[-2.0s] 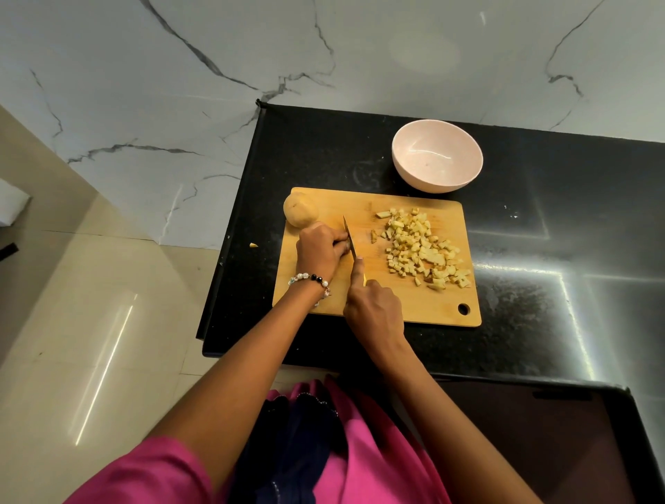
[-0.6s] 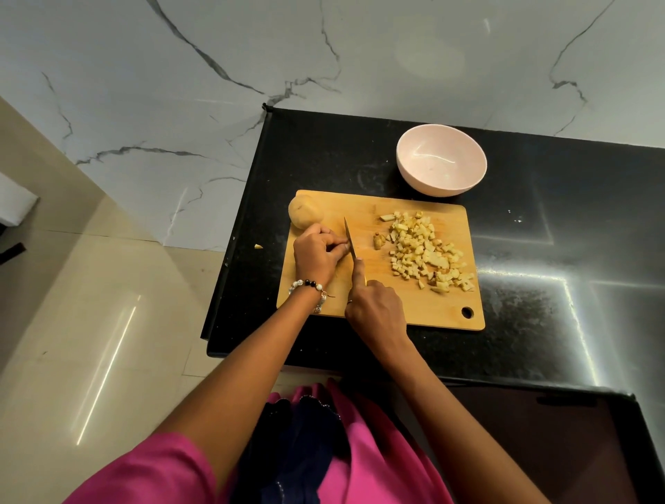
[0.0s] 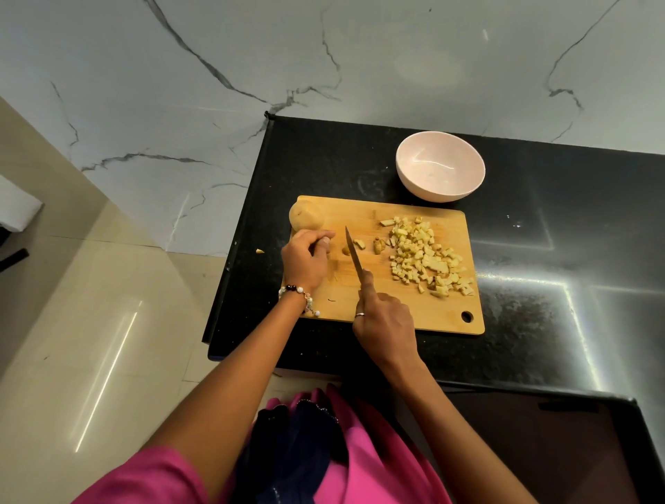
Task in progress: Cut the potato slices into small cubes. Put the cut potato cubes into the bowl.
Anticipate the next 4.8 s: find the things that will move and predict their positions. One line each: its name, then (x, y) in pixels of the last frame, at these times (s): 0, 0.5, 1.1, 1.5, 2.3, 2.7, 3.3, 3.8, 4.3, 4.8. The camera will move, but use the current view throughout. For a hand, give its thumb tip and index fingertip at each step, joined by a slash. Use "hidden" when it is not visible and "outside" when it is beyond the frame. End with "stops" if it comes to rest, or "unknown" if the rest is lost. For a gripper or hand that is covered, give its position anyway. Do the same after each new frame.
yellow-handled knife: (357, 266) (396, 261) (425, 266) (461, 269) (457, 289) (440, 278) (440, 268) (460, 261) (468, 244) (466, 265)
heap of potato cubes: (425, 258) (427, 257) (421, 252) (423, 256) (422, 256) (418, 255) (414, 254) (414, 253) (414, 253) (411, 245)
left hand: (324, 237)/(329, 231) (323, 238)/(331, 233) (397, 257)/(403, 238) (377, 237)/(376, 232) (380, 246)/(381, 235) (372, 245)/(376, 232) (374, 238)/(379, 221) (381, 227)/(384, 211) (391, 218)/(391, 202) (409, 215)/(400, 209)
right hand: (364, 294)/(369, 257) (401, 292)/(405, 254) (448, 296)/(427, 263) (481, 296)/(470, 264) (451, 336)/(464, 304) (452, 313)/(456, 290) (445, 310)/(452, 278) (465, 283)/(472, 259) (440, 255)/(458, 238) (416, 229)/(421, 218)

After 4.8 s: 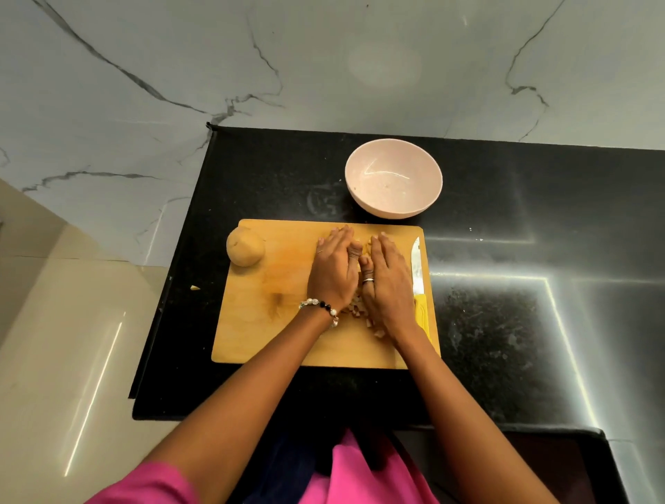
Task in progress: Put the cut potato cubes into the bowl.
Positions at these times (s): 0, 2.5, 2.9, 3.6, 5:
heap of potato cubes: (362, 272) (399, 161) (388, 190) stops
small handful of potato cubes: hidden (358, 299) (358, 299) (358, 299) (343, 292)
left hand: (355, 241)/(351, 230) (365, 138)/(396, 135) (379, 139)/(388, 133) (381, 112)/(396, 116) (319, 242)/(329, 228)
right hand: (364, 256)/(374, 239) (438, 136)/(407, 136) (431, 133)/(398, 148) (434, 114)/(406, 118) (324, 325)/(343, 272)

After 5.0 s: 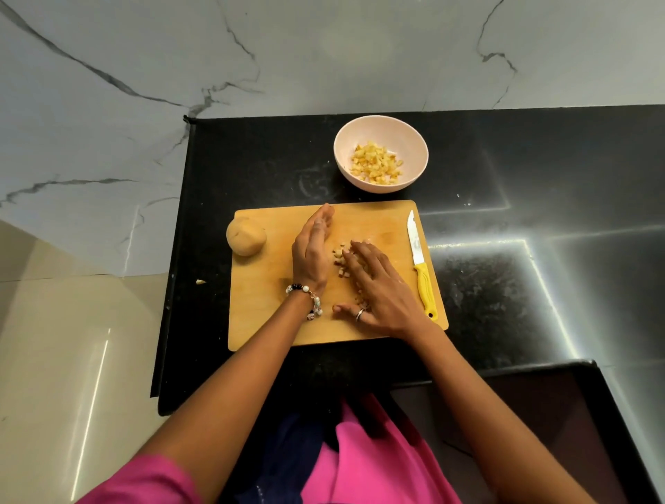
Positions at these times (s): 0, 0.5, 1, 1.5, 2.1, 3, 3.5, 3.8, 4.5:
small handful of potato cubes: (347, 268) (354, 263) (369, 263) (350, 262) (357, 229) (379, 164) hidden hidden hidden
left hand: (320, 221)/(326, 208) (328, 219)/(336, 212) (358, 237)/(365, 225) (324, 239)/(346, 227) (320, 210)/(351, 193) (344, 94)/(361, 103) (371, 135)/(367, 116) (379, 135)/(375, 125) (381, 120)/(379, 119)
right hand: (336, 300)/(346, 248) (382, 224)/(369, 215) (391, 233)/(365, 223) (385, 237)/(356, 229) (394, 201)/(364, 190) (370, 130)/(369, 116) (388, 146)/(382, 132) (386, 144)/(388, 139) (400, 136)/(398, 130)

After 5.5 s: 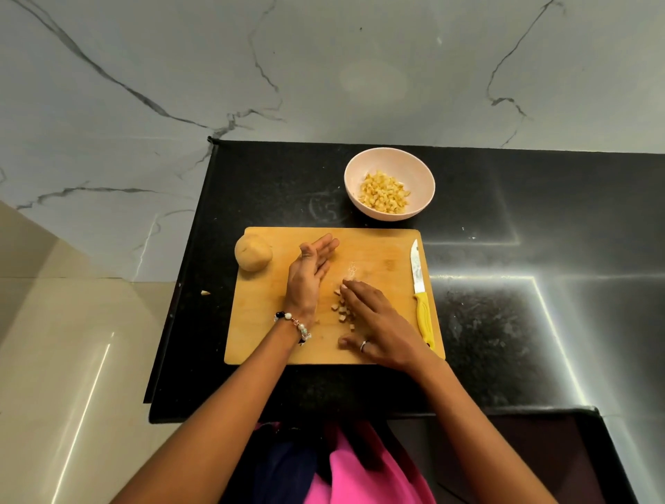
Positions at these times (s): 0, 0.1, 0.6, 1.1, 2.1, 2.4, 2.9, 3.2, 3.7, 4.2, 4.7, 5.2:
left hand: (304, 241)/(332, 238) (307, 246)/(331, 243) (297, 251)/(323, 243) (301, 251)/(324, 245) (317, 224)/(330, 222) (322, 236)/(327, 229) (345, 312)/(344, 266) (337, 289)/(340, 268) (317, 275)/(330, 266) (326, 272)/(334, 265) (326, 252)/(335, 246) (328, 243)/(337, 238)
right hand: (338, 335)/(341, 283) (336, 316)/(341, 275) (329, 310)/(323, 287) (351, 308)/(342, 293) (395, 194)/(391, 183) (390, 190)/(388, 180) (355, 305)/(364, 277) (362, 292)/(355, 267) (350, 323)/(345, 298) (374, 315)/(373, 315) (394, 196)/(389, 190) (392, 194)/(388, 187)

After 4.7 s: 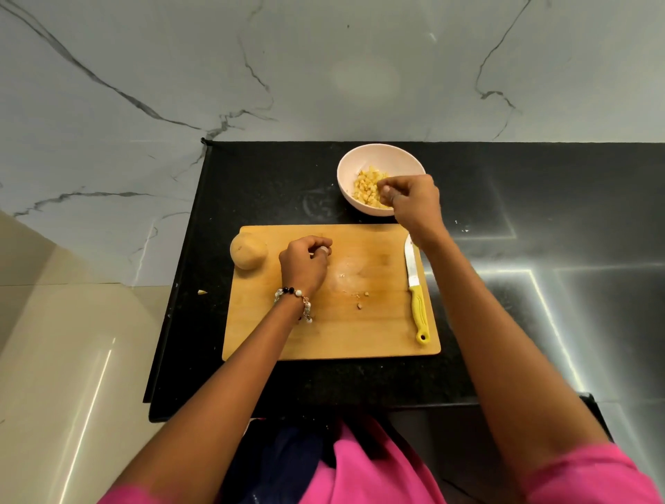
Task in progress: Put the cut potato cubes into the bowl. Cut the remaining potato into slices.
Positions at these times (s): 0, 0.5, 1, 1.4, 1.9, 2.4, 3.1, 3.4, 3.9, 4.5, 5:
yellow-handled knife: (416, 288) (416, 288) (416, 288) (416, 288) (416, 288) (416, 288) (416, 288) (416, 288) (415, 288) (395, 257) (368, 252)
left hand: (321, 247)/(330, 241) (323, 239)/(331, 233) (324, 262)/(335, 254) (325, 264)/(335, 258) (326, 262)/(336, 256) (326, 253)/(337, 246) (324, 228)/(334, 222) (319, 230)/(330, 223) (320, 255)/(330, 246) (290, 253)/(293, 238) (273, 260)/(251, 223)
right hand: (385, 190)/(381, 185) (384, 188)/(380, 181) (355, 301)/(358, 287) (364, 299)/(356, 294) (363, 296)/(360, 290) (385, 250)/(373, 246) (384, 185)/(382, 175) (389, 192)/(388, 182) (397, 282)/(422, 284) (393, 253)/(396, 260) (365, 245)/(365, 250)

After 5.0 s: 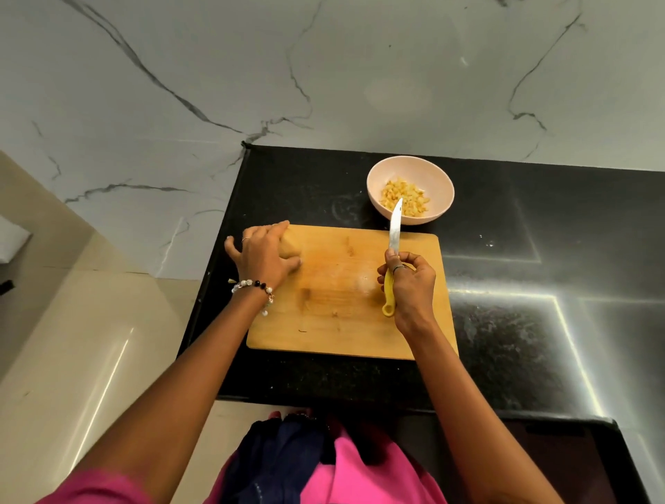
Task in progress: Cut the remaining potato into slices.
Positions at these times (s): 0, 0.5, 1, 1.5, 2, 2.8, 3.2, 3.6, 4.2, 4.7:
yellow-handled knife: (393, 257) (411, 283) (392, 286) (365, 289) (363, 287) (353, 275) (372, 294) (378, 290) (354, 272) (355, 289)
large unpeeled potato: (283, 245) (352, 271) (348, 277) (340, 268) stops
round potato slice: hidden hidden hidden hidden hidden hidden (374, 269) (402, 268) stops
left hand: (301, 257)/(283, 221) (376, 274)/(351, 246) (353, 291)/(357, 251) (350, 281)/(343, 244) (348, 284)/(342, 246) stops
right hand: (390, 249)/(390, 255) (407, 274)/(413, 282) (383, 291)/(391, 284) (364, 295)/(368, 276) (367, 299)/(373, 273) (355, 287)/(349, 287) (380, 312)/(381, 290) (378, 295)/(380, 286) (362, 286)/(356, 283) (363, 304)/(359, 288)

